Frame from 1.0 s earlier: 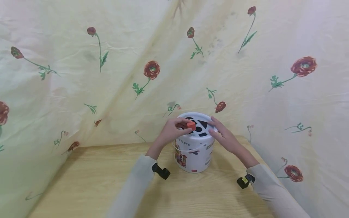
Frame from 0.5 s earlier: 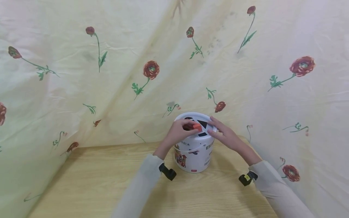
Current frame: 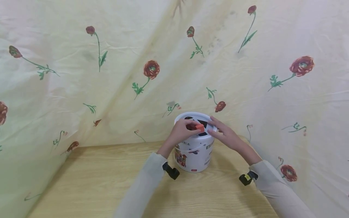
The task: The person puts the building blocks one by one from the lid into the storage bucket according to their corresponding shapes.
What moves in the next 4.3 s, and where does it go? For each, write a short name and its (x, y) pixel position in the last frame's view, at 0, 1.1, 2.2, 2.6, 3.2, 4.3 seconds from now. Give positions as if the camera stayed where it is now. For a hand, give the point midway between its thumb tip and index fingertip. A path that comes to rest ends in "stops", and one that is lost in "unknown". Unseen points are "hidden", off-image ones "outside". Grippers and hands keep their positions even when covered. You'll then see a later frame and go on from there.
left hand: (207, 129) (209, 130) (208, 130) (208, 129) (207, 127) (194, 128)

